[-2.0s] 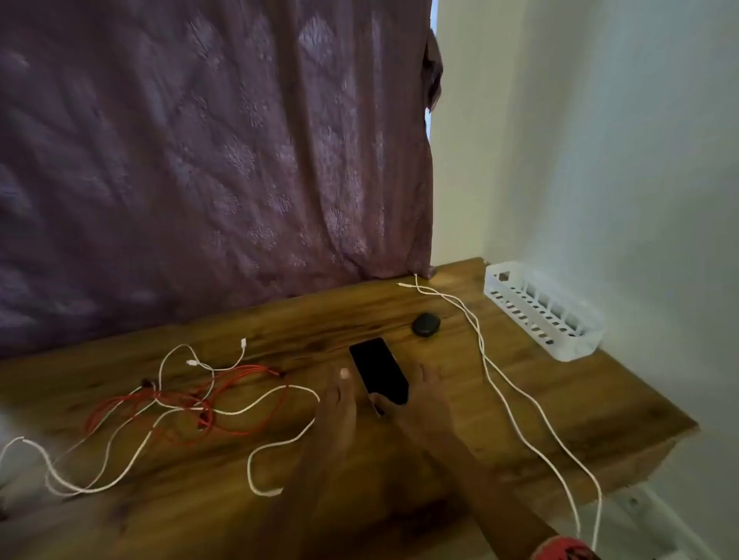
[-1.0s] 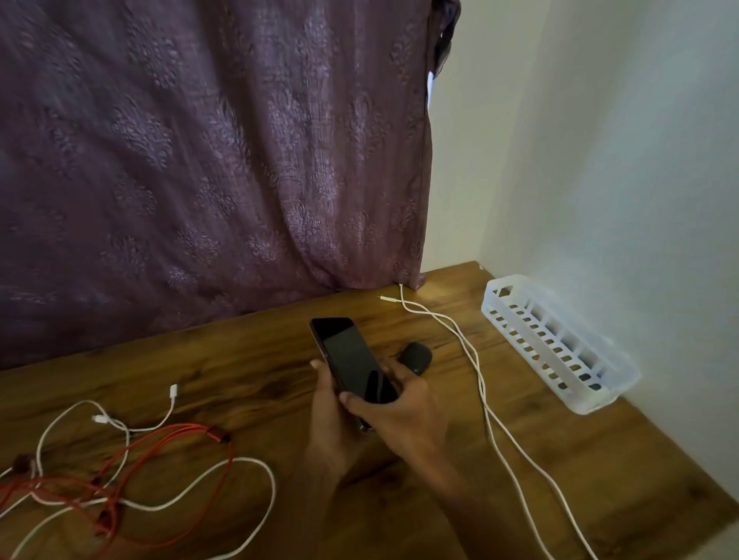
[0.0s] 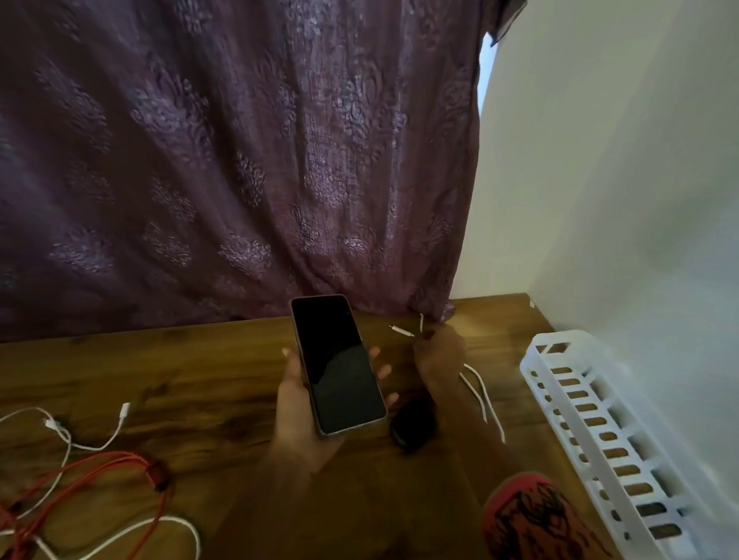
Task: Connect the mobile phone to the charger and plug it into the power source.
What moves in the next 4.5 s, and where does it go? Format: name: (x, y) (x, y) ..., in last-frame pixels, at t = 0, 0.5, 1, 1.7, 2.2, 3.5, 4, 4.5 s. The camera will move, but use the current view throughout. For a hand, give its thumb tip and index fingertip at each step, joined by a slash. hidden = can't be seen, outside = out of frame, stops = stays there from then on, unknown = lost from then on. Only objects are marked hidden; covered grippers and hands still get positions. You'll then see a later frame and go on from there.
black smartphone: (338, 364) (270, 457) (74, 555) (172, 448) (260, 417) (363, 473) (340, 471) outside
thicker white charging cable: (483, 387) (497, 433) (421, 403) (433, 472) (443, 442) (478, 495) (466, 501) outside
left hand: (292, 345)/(350, 335) (255, 380)/(327, 365) (183, 355)/(288, 327) (221, 288)/(342, 253) (254, 265)/(373, 244) (276, 272)/(416, 253) (266, 285)/(397, 270) (250, 413)/(312, 393)
right hand: (420, 336)/(422, 337) (414, 384)/(414, 374) (389, 497)/(378, 472) (368, 510)/outside (393, 449)/(402, 505) (429, 473)/(439, 517) (415, 461)/(423, 510) (379, 496)/(369, 480)

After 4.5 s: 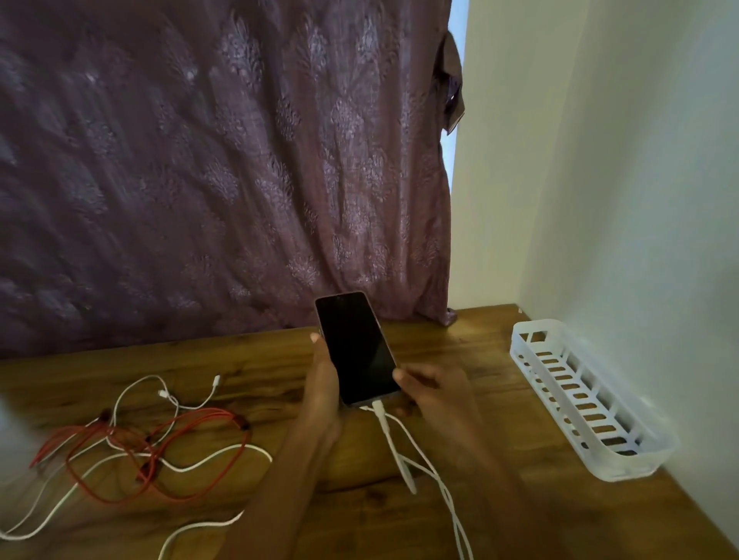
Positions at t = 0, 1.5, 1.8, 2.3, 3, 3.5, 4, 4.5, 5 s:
black smartphone: (357, 346) (332, 436) (323, 429) stops
black earphone charging case: (412, 390) (412, 390) (412, 390) (424, 388) (420, 356) (398, 286) (414, 264) (418, 264) (419, 268)
thicker white charging cable: (406, 476) (443, 486) stops
thinner white charging cable: (427, 462) (466, 495) (446, 473) (485, 463) (491, 464) (484, 434) (488, 459) (498, 463) (500, 463)
left hand: (318, 334)/(352, 337) (317, 430)/(310, 413) (333, 423)/(331, 408) (434, 391)/(400, 364) (416, 348)/(418, 353) (376, 272)/(410, 282) (385, 255)/(435, 264) (392, 255)/(434, 263) (403, 260)/(426, 262)
right hand: (395, 375)/(389, 370) (374, 412)/(380, 396) (377, 415)/(376, 412) (475, 377)/(479, 369) (480, 372)/(485, 362) (450, 299)/(455, 288) (427, 290)/(428, 293) (432, 283)/(435, 286) (441, 288)/(438, 292)

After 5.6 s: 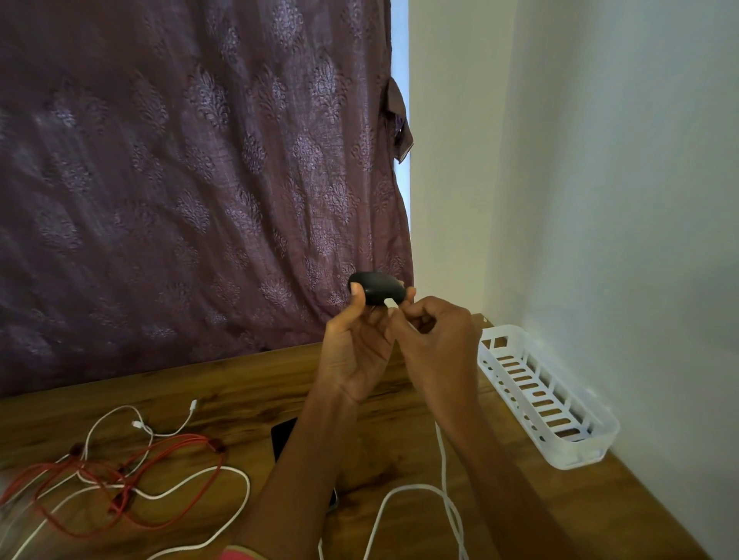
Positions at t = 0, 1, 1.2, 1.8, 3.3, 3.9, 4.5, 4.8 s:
black earphone charging case: (376, 288) (388, 335) (382, 366) (380, 399) hidden hidden hidden hidden
thinner white charging cable: (442, 453) (424, 441) (415, 460) (418, 493) hidden hidden hidden hidden
left hand: (366, 282)/(396, 286) (382, 359)/(369, 329) (376, 383)/(364, 361) (372, 409)/(362, 390) outside outside outside outside
right hand: (394, 303)/(395, 314) (403, 346)/(403, 333) (399, 377)/(398, 366) (400, 404)/(399, 398) outside outside outside outside

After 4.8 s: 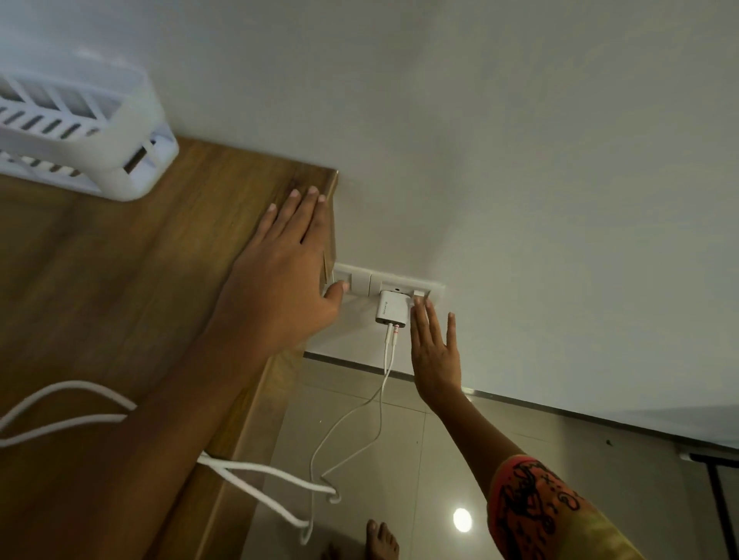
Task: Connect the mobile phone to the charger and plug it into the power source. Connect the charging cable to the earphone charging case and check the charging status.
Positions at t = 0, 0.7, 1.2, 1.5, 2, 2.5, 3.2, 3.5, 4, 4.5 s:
left hand: (346, 273)/(322, 184) (106, 442)/outside unknown
right hand: (426, 355)/(419, 306) (258, 325)/(268, 247) outside outside outside unknown

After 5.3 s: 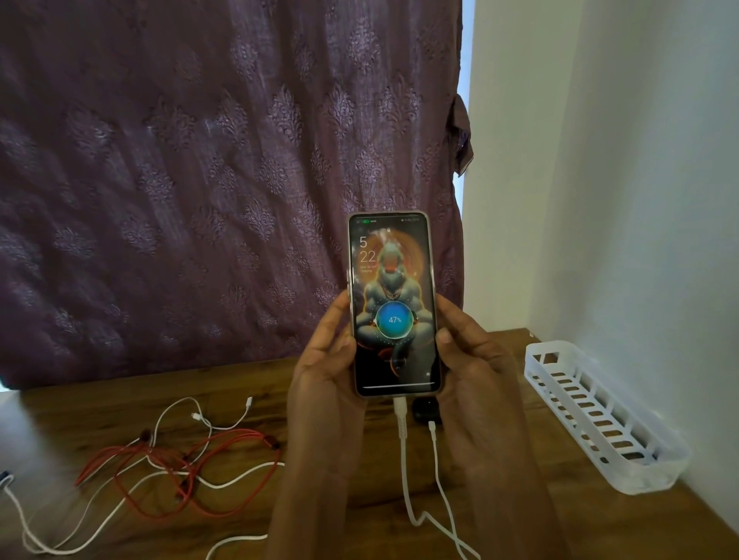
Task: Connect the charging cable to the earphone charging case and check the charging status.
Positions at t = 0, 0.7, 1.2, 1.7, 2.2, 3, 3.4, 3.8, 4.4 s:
black smartphone: (394, 304) (389, 306) (384, 310) (381, 313) (379, 316) (371, 395) (362, 451) (363, 459) (364, 464)
thicker white charging cable: (413, 521) (411, 513) (405, 521) (402, 527) (402, 536) outside outside outside (427, 535)
left hand: (360, 341)/(359, 289) (356, 343)/(356, 295) (351, 348)/(351, 296) (348, 351)/(348, 300) (347, 356)/(344, 304) (341, 417)/(342, 383) (337, 473)/(339, 440) (338, 478)/(335, 449) (335, 478)/(342, 453)
right hand: (436, 329)/(429, 299) (430, 328)/(424, 301) (427, 332)/(421, 303) (423, 334)/(417, 306) (421, 340)/(410, 310) (400, 410)/(394, 385) (386, 461)/(383, 440) (386, 465)/(386, 443) (388, 466)/(387, 449)

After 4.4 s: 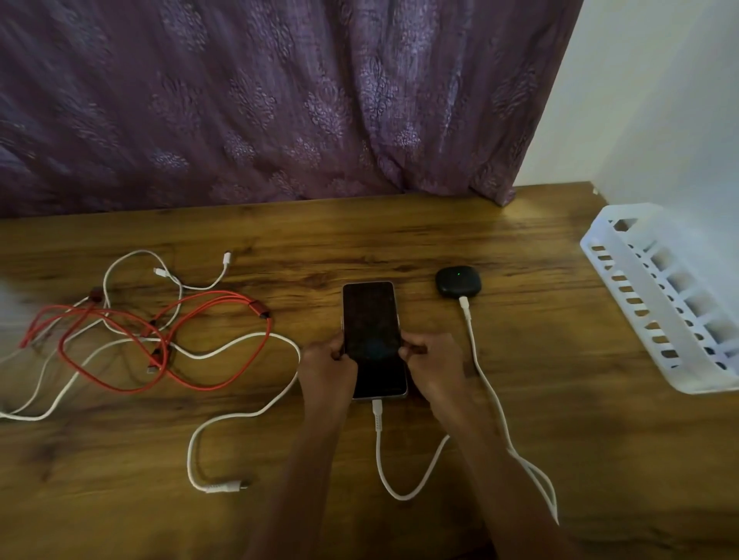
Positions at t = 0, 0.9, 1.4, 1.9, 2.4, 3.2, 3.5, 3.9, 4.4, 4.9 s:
black earphone charging case: (458, 282) (459, 282) (484, 235) (673, 92) hidden hidden hidden hidden hidden hidden
thinner white charging cable: (500, 410) (496, 388) (541, 385) hidden hidden hidden hidden hidden hidden hidden
left hand: (340, 357)/(348, 328) (454, 303)/(439, 260) (469, 265)/(466, 199) (538, 197)/(562, 16) (594, 220)/outside (590, 224)/outside (595, 232)/outside (603, 244)/outside unknown
right hand: (404, 346)/(403, 325) (469, 302)/(464, 261) (488, 268)/(491, 201) (606, 187)/(717, 9) (681, 207)/outside (668, 218)/outside (667, 223)/outside (674, 231)/outside unknown

